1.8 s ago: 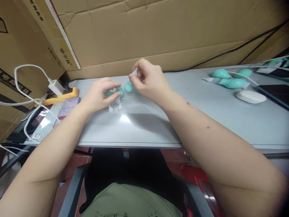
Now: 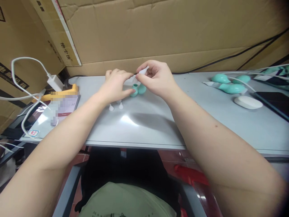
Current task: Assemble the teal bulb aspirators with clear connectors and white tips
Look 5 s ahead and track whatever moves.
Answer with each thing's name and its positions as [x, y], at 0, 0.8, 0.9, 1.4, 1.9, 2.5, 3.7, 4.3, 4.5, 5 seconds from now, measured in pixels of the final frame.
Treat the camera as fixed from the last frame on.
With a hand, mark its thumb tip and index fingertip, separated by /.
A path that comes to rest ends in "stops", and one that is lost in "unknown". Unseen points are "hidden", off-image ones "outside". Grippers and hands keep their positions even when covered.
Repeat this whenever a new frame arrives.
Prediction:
teal bulb: [142, 89] [142, 89] [142, 89] [142, 89] [147, 78] [135, 77] [145, 91] stops
white tip: [144, 71] [136, 97] [135, 104] [135, 106] stops
clear connector: [134, 79] [128, 80] [128, 81] [133, 96] [135, 99] stops
white tip: hidden [147, 73] [147, 73] [147, 73] [160, 62] hidden [155, 64] [148, 86] [144, 104] [143, 107]
clear connector: hidden hidden [144, 80] [144, 80] [154, 68] [145, 68] [144, 72] [125, 67] [130, 75] [137, 81]
left hand: [133, 90]/[134, 79] [128, 85]/[129, 80] [128, 87]/[129, 83] [129, 98]/[133, 98] [131, 95]/[137, 94] [142, 78]/[139, 82] [147, 80]/[146, 80] [128, 70]/[126, 71] [133, 78]/[132, 75] [136, 86]/[136, 80]
right hand: [132, 76]/[138, 75] [134, 103]/[138, 99] [137, 109]/[138, 105] [142, 76]/[156, 76] [147, 66]/[154, 70] [150, 38]/[152, 63] [135, 68]/[153, 67] [135, 94]/[145, 91] [145, 108]/[148, 106] [131, 86]/[139, 82]

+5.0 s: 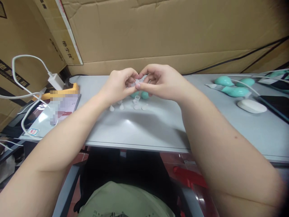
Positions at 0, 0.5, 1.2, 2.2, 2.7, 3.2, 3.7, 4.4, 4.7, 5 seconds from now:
clear connector: [139, 81] [144, 98] hidden hidden hidden hidden hidden hidden hidden hidden
clear connector: hidden hidden [110, 101] [119, 91] [119, 92] [118, 95] [115, 96] [111, 99] [105, 98] [109, 100]
left hand: [137, 86]/[137, 80] [133, 91]/[133, 86] [109, 104]/[109, 103] [125, 86]/[125, 86] [129, 86]/[126, 86] [125, 90]/[124, 90] [122, 91]/[120, 91] [113, 98]/[115, 97] [108, 99]/[109, 96] [108, 103]/[108, 101]
right hand: [132, 86]/[141, 82] [142, 102]/[146, 100] [120, 99]/[119, 102] [122, 87]/[126, 91] [124, 87]/[128, 91] [120, 87]/[127, 93] [115, 91]/[123, 94] [115, 97]/[119, 99] [120, 99]/[121, 101] [114, 97]/[117, 102]

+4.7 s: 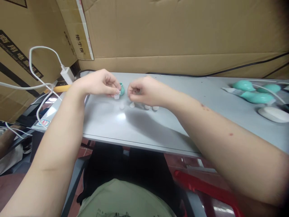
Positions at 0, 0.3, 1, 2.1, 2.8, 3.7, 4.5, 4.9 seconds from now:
white tip: [122, 106] [122, 106] hidden [131, 80] [134, 75] [132, 76] [119, 104] [119, 105]
left hand: [119, 96]/[119, 93] [118, 100]/[118, 98] [119, 104]/[120, 106] [139, 84]/[128, 83] [135, 76]/[130, 75] [135, 77]/[129, 76] [115, 105]/[115, 104] [123, 98]/[122, 98]
right hand: [131, 97]/[132, 100] [124, 95]/[126, 100] [128, 93]/[130, 100] [132, 78]/[131, 80] [135, 69]/[136, 76] [131, 74]/[134, 77] [128, 98]/[124, 100] [133, 101]/[130, 103]

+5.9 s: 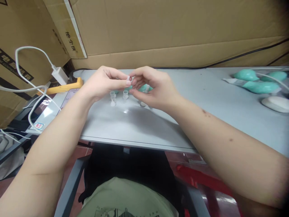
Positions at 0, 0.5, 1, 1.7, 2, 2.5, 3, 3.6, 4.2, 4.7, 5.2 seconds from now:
white tip: [129, 80] [131, 80] [134, 75] [134, 71] [133, 74] [134, 72] [133, 71] [126, 95] [124, 104] stops
left hand: [133, 84]/[130, 82] [136, 73]/[129, 77] [135, 71]/[130, 75] [132, 69]/[128, 72] [133, 72]/[127, 74] [132, 69]/[127, 73] [131, 68]/[126, 73] [126, 95]/[124, 95] [123, 95]/[125, 95] [122, 95]/[127, 96] [124, 95]/[128, 94]
right hand: [126, 93]/[129, 80] [129, 82]/[131, 79] [133, 72]/[135, 75] [134, 67]/[135, 74] [133, 70]/[137, 74] [133, 71]/[137, 74] [133, 69]/[136, 69] [135, 92]/[131, 87] [132, 99]/[128, 96] [132, 95]/[127, 93] [145, 112]/[141, 110]

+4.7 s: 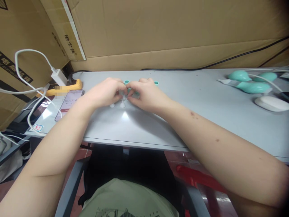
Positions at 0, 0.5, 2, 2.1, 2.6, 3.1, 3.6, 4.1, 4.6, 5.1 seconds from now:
white tip: [141, 104] [141, 104] [141, 104] [141, 104] [141, 104] [141, 104] [141, 104] [141, 104] [138, 93] [133, 80]
clear connector: [124, 96] [123, 94] [130, 91] [130, 92] [131, 93] [130, 93] [124, 96] stops
left hand: [120, 96]/[125, 98] [122, 96]/[126, 95] [132, 89]/[131, 86] [132, 89]/[132, 86] [130, 90]/[130, 85] [129, 92]/[130, 88] [124, 96]/[124, 96] [125, 93]/[124, 93] [139, 94]/[142, 87] [134, 77]/[129, 75]
right hand: [130, 97]/[125, 95] [142, 113]/[139, 110] [129, 89]/[137, 92] [130, 90]/[137, 92] [131, 91]/[136, 91] [131, 91]/[138, 92] [133, 94]/[133, 99] [140, 102]/[145, 104] [130, 88]/[138, 87] [130, 79]/[135, 80]

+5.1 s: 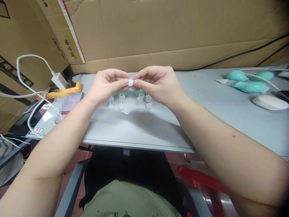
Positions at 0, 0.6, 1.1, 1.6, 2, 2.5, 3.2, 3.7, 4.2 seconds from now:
white tip: [131, 83] [131, 79] [131, 78] [130, 77] [133, 80] [133, 93] [133, 106] hidden hidden
clear connector: [140, 98] [140, 98] [140, 98] [140, 98] [140, 98] [140, 98] [140, 98] [133, 86] [131, 87]
left hand: [132, 79]/[127, 77] [131, 75]/[126, 76] [129, 73]/[126, 74] [130, 71]/[124, 73] [132, 76]/[128, 77] [132, 105]/[136, 102] [131, 97]/[134, 92] [134, 86]/[135, 87] [132, 89]/[131, 87]
right hand: [128, 81]/[133, 82] [131, 79]/[135, 82] [130, 77]/[135, 80] [129, 76]/[136, 80] [131, 80]/[135, 78] [145, 103]/[145, 104] [143, 99]/[140, 99] [130, 91]/[135, 87] [135, 87]/[136, 90]

